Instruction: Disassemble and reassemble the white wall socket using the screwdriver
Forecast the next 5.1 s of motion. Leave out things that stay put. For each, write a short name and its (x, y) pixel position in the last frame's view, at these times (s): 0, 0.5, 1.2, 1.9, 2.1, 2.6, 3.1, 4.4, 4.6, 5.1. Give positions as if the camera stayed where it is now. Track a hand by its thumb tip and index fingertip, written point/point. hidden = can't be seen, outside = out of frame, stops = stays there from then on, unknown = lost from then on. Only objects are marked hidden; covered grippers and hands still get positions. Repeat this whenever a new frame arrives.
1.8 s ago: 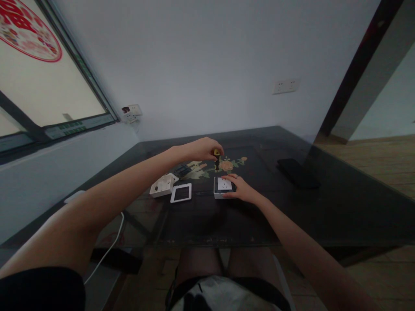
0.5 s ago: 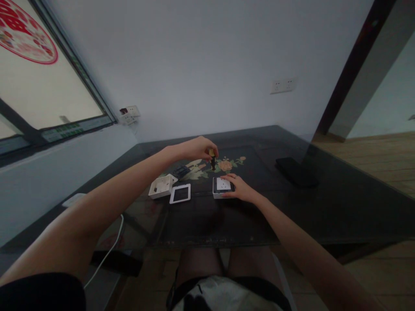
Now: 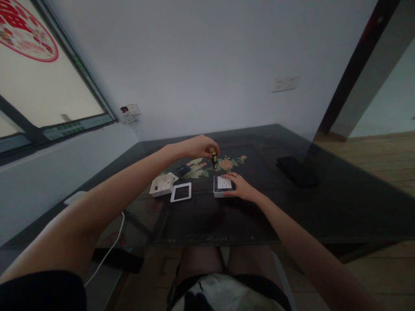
left hand: (213, 157)/(217, 157) (213, 156)/(217, 156) (217, 157)/(214, 154) (215, 157)/(217, 157) (217, 158)/(215, 156) (212, 159)/(219, 157) (222, 157)/(226, 154) (211, 164)/(214, 161) (214, 160)/(213, 159) (217, 160)/(214, 157)

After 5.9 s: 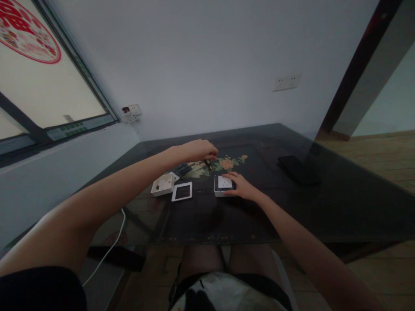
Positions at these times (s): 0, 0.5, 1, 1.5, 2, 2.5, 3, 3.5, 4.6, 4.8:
yellow and black screwdriver: (207, 162) (209, 164) (210, 159) (202, 173) (203, 181) (199, 181) (193, 182) stops
left hand: (216, 159)/(213, 160) (205, 171)/(212, 166) (211, 158)/(212, 158) (204, 173)/(207, 168) (209, 185)/(211, 179) (222, 198)/(220, 175) (222, 199)/(220, 174) (223, 192)/(220, 171) (215, 173)/(219, 174) (217, 176)/(218, 174)
right hand: (223, 194)/(222, 177) (223, 194)/(221, 177) (223, 194)/(221, 176) (225, 189)/(221, 177) (227, 192)/(221, 181) (228, 194)/(222, 182) (225, 185)/(222, 181) (231, 171)/(229, 176) (230, 174)/(228, 179) (227, 176)/(227, 181)

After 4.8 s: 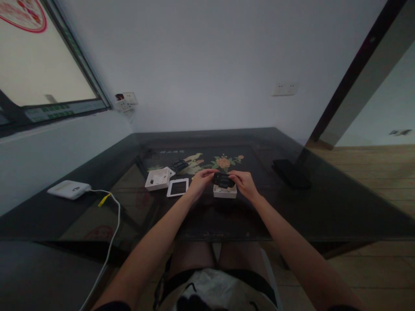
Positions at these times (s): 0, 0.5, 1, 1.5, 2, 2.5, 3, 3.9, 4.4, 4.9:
white-faced socket module with dark back: (224, 180) (227, 176) (222, 174) (221, 172) (222, 175) (224, 176) (223, 174) (177, 186) (174, 187) (177, 190)
left hand: (217, 173)/(217, 172) (217, 173)/(216, 176) (217, 171)/(213, 180) (215, 171)/(212, 180) (216, 173)/(211, 182) (217, 174)/(212, 183) (214, 173)/(214, 179) (169, 194)/(175, 188) (168, 188)/(172, 185) (185, 169)/(186, 170)
right hand: (228, 174)/(226, 179) (234, 164)/(234, 177) (227, 172)/(225, 168) (227, 179)/(224, 171) (227, 184)/(226, 178) (228, 184)/(228, 179) (237, 169)/(229, 169) (229, 169)/(227, 171) (213, 173)/(213, 173) unknown

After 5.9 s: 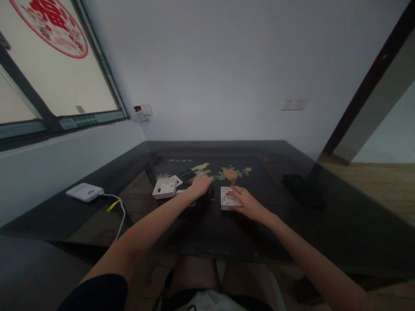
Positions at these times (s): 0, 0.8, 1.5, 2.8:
yellow and black screwdriver: (211, 187) (198, 183) (190, 180) (190, 180)
white socket back box: (230, 198) (202, 180) stops
left hand: (207, 183)/(212, 181) (192, 175)/(195, 173) (179, 183)/(178, 173) (233, 194)/(237, 194)
right hand: (230, 208)/(226, 195) (200, 189)/(199, 179) (198, 187)/(199, 177) (227, 183)/(220, 189)

